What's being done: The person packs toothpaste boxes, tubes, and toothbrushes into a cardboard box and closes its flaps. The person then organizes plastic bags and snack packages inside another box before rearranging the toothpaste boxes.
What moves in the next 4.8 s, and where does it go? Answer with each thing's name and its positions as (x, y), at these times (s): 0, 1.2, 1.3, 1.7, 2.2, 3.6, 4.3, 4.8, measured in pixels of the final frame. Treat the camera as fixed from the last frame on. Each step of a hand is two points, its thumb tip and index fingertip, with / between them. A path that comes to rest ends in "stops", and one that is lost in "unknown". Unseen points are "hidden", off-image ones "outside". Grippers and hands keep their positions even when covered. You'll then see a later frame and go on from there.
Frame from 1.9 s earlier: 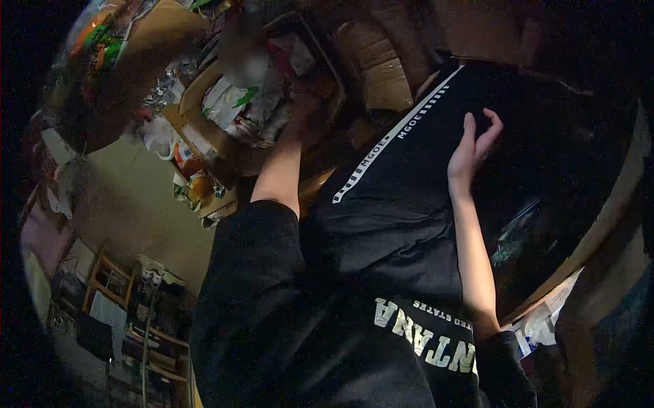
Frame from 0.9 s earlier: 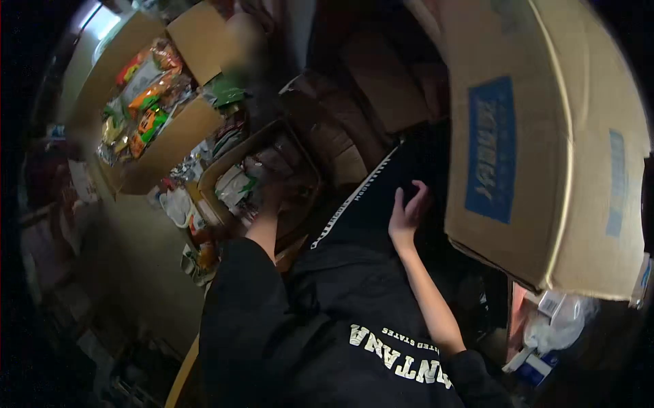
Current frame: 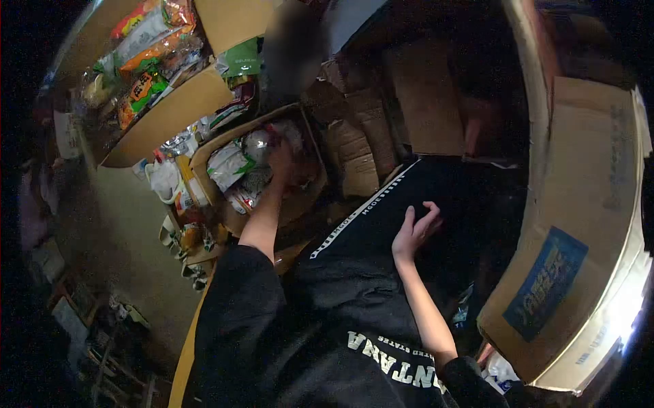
brown cardboard box with blue logo: (567, 245) (567, 245) (567, 245) (579, 239) (587, 220) (578, 315) (404, 287) (273, 203)
light blue and white toothpaste box: hidden (618, 241) (618, 241) (618, 241) (626, 247) hidden (469, 282) (249, 195)
bright blue toothpaste box: hidden hidden hidden (605, 338) (616, 327) hidden (533, 306) (294, 199)
left hand: (295, 157)/(285, 138) (518, 401)/(550, 392) (528, 398)/(557, 404) unknown
right hand: (413, 207)/(424, 204) (513, 368)/(518, 365) (512, 375)/(517, 373) (556, 340)/(576, 344) (589, 311)/(597, 304) (597, 344)/(597, 335) (547, 260)/(550, 253) (384, 184)/(392, 190)

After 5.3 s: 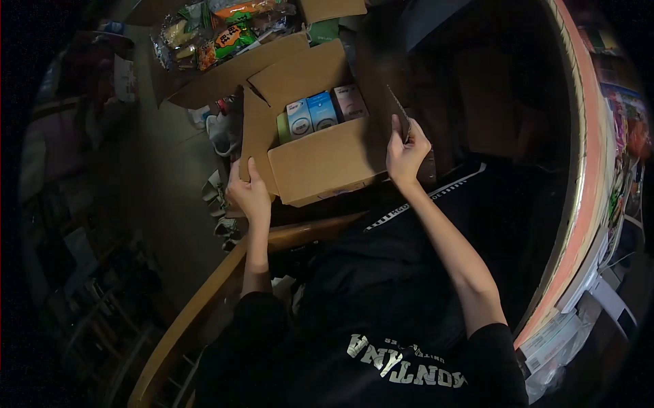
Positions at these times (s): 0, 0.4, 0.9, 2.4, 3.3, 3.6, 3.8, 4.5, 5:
brown cardboard box with blue logo: (319, 128) (315, 128) (316, 128) (319, 141) (322, 147) stops
white and pink Canban toothpaste box: (560, 342) (560, 342) (560, 342) (560, 342) (560, 342) (560, 342) (560, 342) (567, 357) (438, 278)
light blue and white toothpaste box: (299, 119) (301, 122) (298, 125) (295, 143) stops
bright blue toothpaste box: (323, 112) (322, 116) (320, 118) (316, 143) stops
left hand: (251, 158)/(248, 155) (263, 164)/(259, 164) (270, 172)/(267, 169) (323, 197)/(320, 194) (347, 169)/(350, 168) (340, 161)/(341, 157) (327, 169)/(328, 162) (410, 143)/(412, 133) (393, 305)/(434, 269)
right hand: (396, 121)/(395, 122) (381, 138)/(383, 134) (384, 140)/(388, 137) (400, 119)/(403, 119) (489, 283)/(476, 288) (549, 380)/(561, 380) (546, 397)/(548, 399) (559, 367)/(568, 366) (433, 298)/(440, 291)

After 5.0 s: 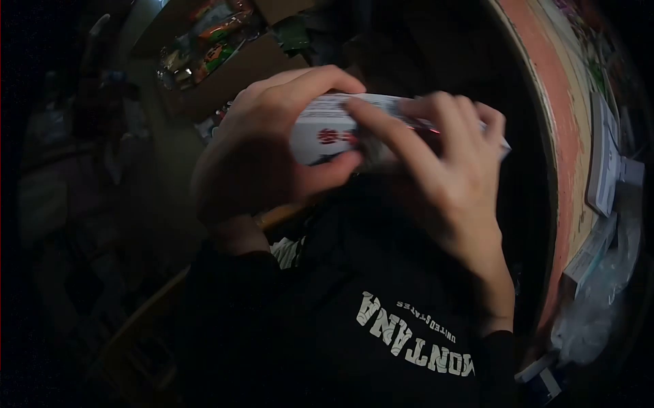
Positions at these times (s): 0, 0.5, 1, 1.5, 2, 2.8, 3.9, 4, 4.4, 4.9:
white and pink Canban toothpaste box: (393, 128) (323, 166) (336, 159) (336, 161) (329, 161) (338, 148) stops
white and teal toothpaste box: (591, 255) (591, 255) (591, 255) (591, 255) (591, 255) (597, 253) (282, 150) (282, 146) (290, 157) (289, 156)
left hand: (347, 158)/(362, 91) (313, 178)/(311, 162) (322, 170)/(317, 160) (325, 166)/(310, 165) (327, 161)/(323, 160) (333, 102)/(334, 112) (292, 150)/(276, 152) (294, 145)/(278, 148) (304, 167)/(276, 155) (266, 165)/(247, 173)
right hand: (399, 153)/(374, 105) (428, 122)/(433, 97) (432, 135)/(437, 120) (447, 145)/(448, 134) (612, 266)/(618, 268) (562, 281)/(605, 227) (365, 136)/(373, 123) (366, 133)/(373, 122) (362, 133)/(367, 124) (369, 129)/(370, 120)

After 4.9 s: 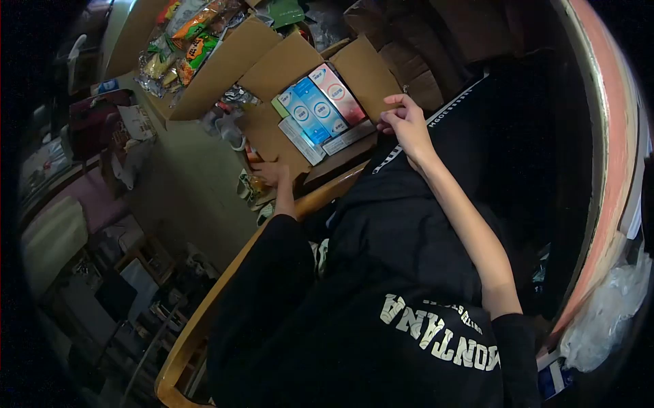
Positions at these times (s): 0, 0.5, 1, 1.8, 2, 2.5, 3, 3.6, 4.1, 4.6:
white and pink Canban toothpaste box: (348, 138) (348, 138) (348, 138) (348, 138) (348, 138) (348, 138) (348, 138) (348, 138) (333, 144) (334, 145)
white and teal toothpaste box: (300, 142) (300, 142) (296, 138) (340, 144) (337, 151) stops
bright blue toothpaste box: (321, 108) (321, 108) (321, 108) (321, 108) (321, 108) (318, 107) (317, 101) (315, 100) (305, 98) (304, 94)
left hand: (277, 151)/(258, 163) (270, 144)/(259, 147) (308, 141)/(291, 143) (338, 156)/(334, 138) (327, 136)/(311, 131) (322, 132)/(303, 133) (324, 125)/(319, 114) (334, 133)/(327, 118) (335, 135)/(346, 124) (342, 129)/(352, 119)
right hand: (383, 114)/(384, 103) (388, 111)/(388, 103) (385, 110)/(387, 100) (386, 109)/(386, 102) (387, 108)/(387, 101) (383, 107)/(381, 101) (380, 106)/(378, 100) (363, 122)/(366, 109) (351, 143)/(348, 137) (347, 142)/(347, 137)

